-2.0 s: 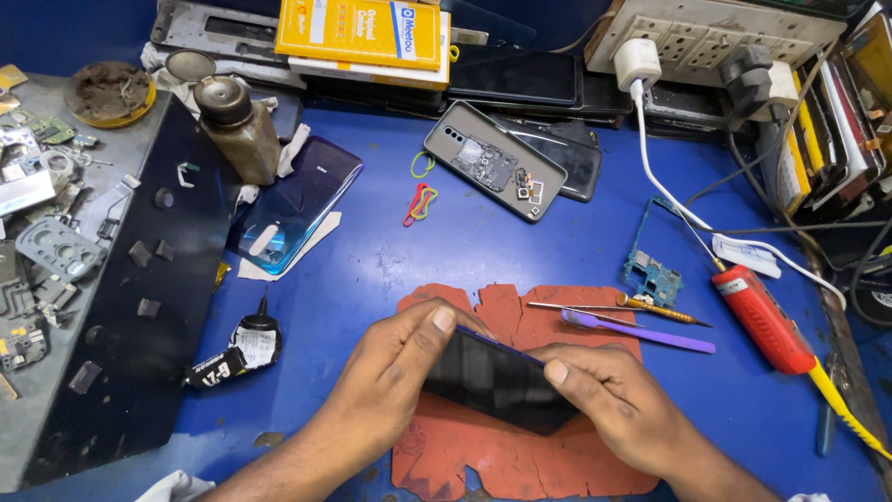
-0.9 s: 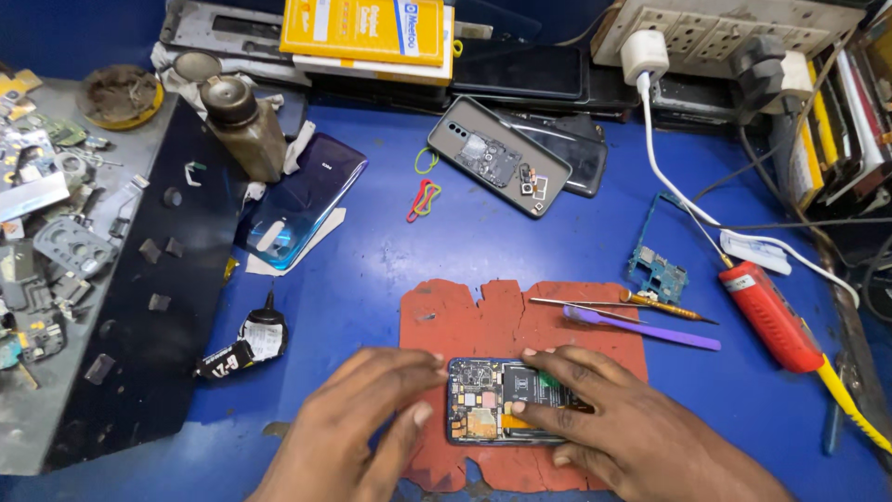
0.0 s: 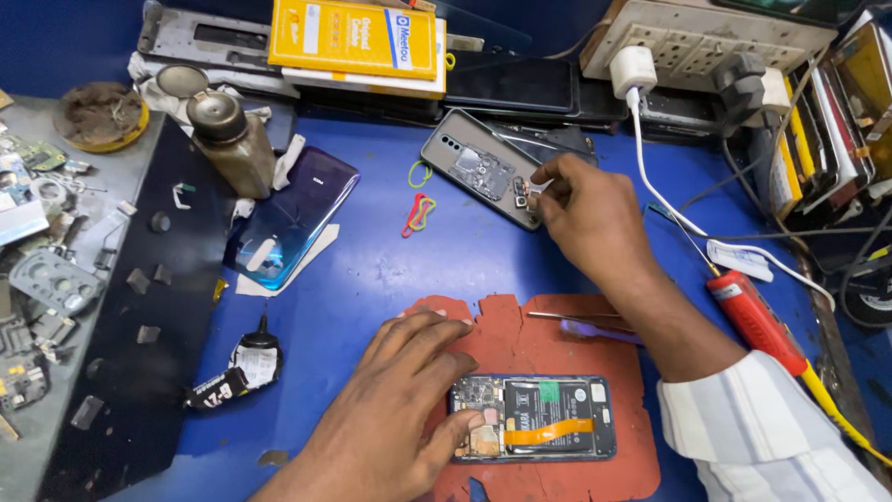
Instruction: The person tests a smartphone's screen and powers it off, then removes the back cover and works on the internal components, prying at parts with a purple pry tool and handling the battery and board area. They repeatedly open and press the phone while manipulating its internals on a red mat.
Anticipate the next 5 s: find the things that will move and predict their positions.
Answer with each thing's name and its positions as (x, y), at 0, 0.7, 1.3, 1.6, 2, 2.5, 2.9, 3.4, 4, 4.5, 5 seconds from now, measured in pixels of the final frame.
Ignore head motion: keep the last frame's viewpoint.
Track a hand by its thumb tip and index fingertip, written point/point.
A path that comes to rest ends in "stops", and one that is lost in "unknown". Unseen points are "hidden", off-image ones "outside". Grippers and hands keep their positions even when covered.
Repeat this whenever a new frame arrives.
rear camera module: (521, 192) (543, 198) (500, 423) (493, 417) (494, 418) (491, 449) (483, 441) (496, 418) (488, 415) stops
left hand: (471, 423)/(467, 368) (452, 394)/(452, 346) (428, 462)/(427, 425) (435, 471)/(439, 427) (437, 467)/(442, 421) (462, 463)/(468, 434) (454, 458)/(456, 433) (438, 453)/(438, 434) (446, 455)/(451, 429) (449, 465)/(459, 422) (450, 464)/(459, 422)
right hand: (533, 199)/(539, 178) (560, 202)/(575, 174) (517, 416)/(519, 386) (507, 413)/(507, 375) (510, 410)/(512, 376) (545, 456)/(530, 456) (530, 479)/(527, 451) (513, 407)/(531, 381) (501, 414)/(518, 385) (523, 421)/(502, 399) (518, 423)/(500, 400)

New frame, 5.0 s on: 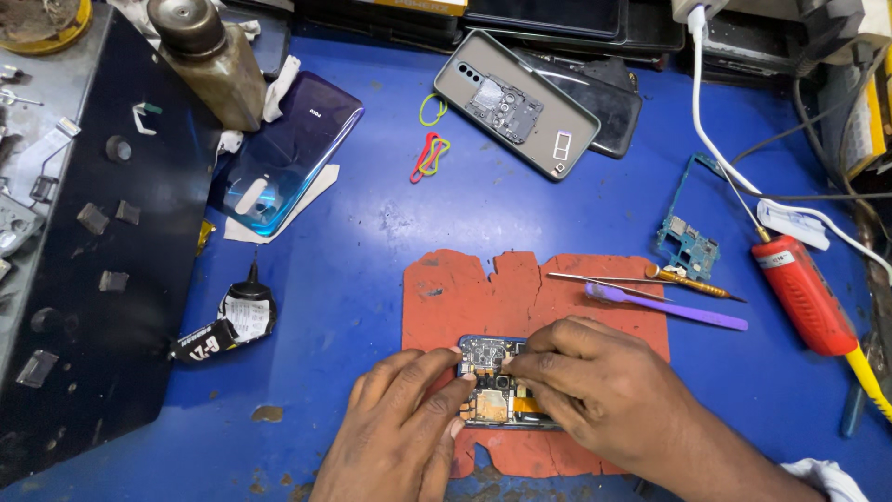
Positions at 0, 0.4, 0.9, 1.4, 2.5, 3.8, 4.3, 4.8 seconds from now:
left hand: (452, 428)/(463, 386) (448, 425)/(458, 384) (442, 422)/(456, 379) (441, 432)/(462, 397) (446, 440)/(461, 391) (449, 440)/(469, 397) stops
right hand: (528, 392)/(510, 367) (510, 403)/(503, 375) (510, 407)/(505, 376) (529, 397)/(517, 375) (539, 425)/(519, 395) (537, 398)/(508, 375) (515, 396)/(483, 371) (536, 386)/(499, 364)

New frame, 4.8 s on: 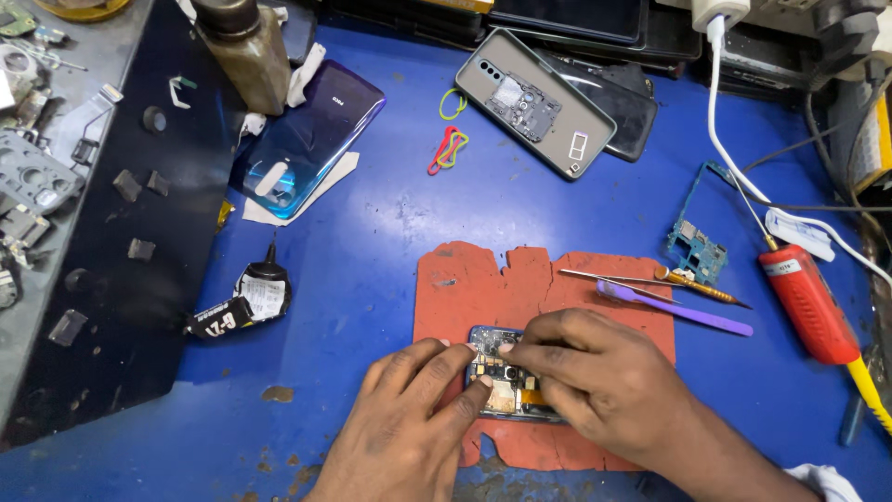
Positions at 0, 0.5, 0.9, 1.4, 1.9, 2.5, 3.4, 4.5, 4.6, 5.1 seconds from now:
right hand: (544, 379)/(508, 354) (529, 394)/(499, 361) (564, 371)/(535, 348) (546, 388)/(520, 364) (541, 413)/(522, 372) (556, 384)/(527, 360) (546, 401)/(521, 365) (540, 404)/(518, 368) (542, 400)/(518, 367) (555, 383)/(529, 358)

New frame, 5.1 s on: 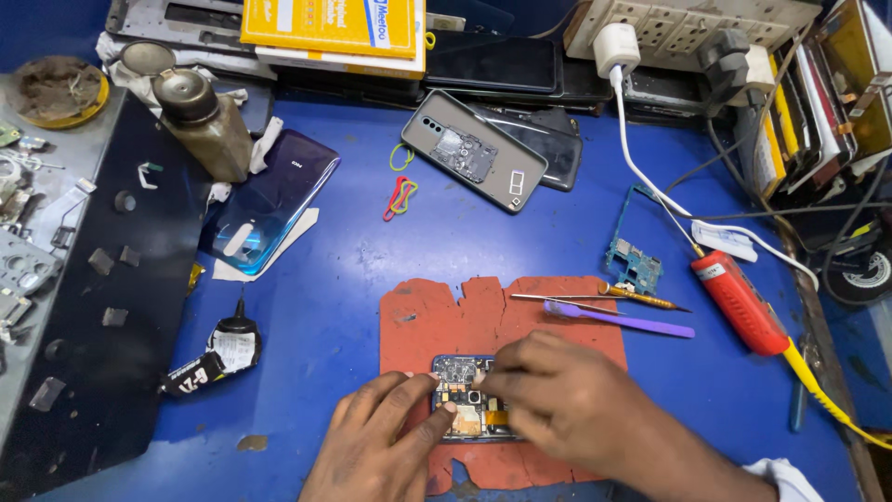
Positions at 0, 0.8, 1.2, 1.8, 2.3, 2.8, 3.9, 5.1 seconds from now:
small square camera module: (514, 202) hidden hidden hidden (515, 188) (486, 279) (448, 389) (447, 396)
left hand: (421, 452)/(441, 413) (422, 442)/(443, 402) (425, 438)/(442, 405) (429, 437)/(442, 409) (428, 443)/(442, 406) (405, 445)/(421, 404) (421, 455)/(430, 411) (414, 454)/(431, 403)
right hand: (515, 399)/(487, 379) (516, 182)/(517, 173) (523, 185)/(517, 177) (530, 176)/(525, 170) (525, 185)/(519, 169) (488, 290)/(495, 250) (454, 380)/(459, 349) (500, 416)/(480, 388)

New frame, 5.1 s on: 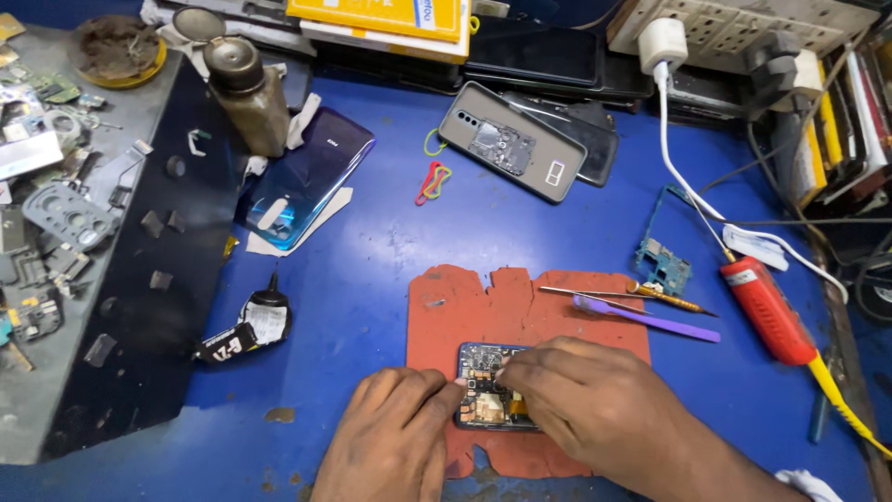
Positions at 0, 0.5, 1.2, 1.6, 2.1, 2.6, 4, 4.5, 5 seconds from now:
right hand: (527, 406)/(509, 377) (512, 433)/(477, 400) (580, 377)/(547, 357) (594, 351)/(571, 332) (562, 375)/(547, 349) (558, 378)/(542, 353) stops

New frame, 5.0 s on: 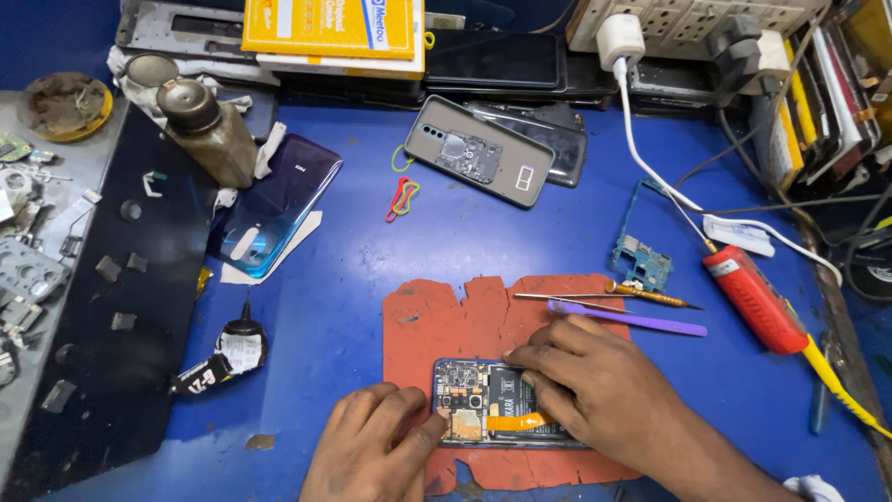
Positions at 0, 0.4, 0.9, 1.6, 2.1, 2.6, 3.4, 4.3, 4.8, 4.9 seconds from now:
left hand: (419, 454)/(434, 419) (410, 446)/(430, 415) (446, 448)/(439, 376) (469, 458)/(456, 383) (465, 457)/(455, 380) (461, 454)/(443, 371) (407, 454)/(427, 427) (416, 471)/(436, 445) (409, 468)/(438, 436) (411, 472)/(440, 437)
right hand: (537, 388)/(515, 359) (538, 387)/(516, 359) (535, 390)/(515, 359) (516, 409)/(494, 367) (497, 436)/(476, 377) (496, 440)/(478, 374) (536, 405)/(519, 382) stops

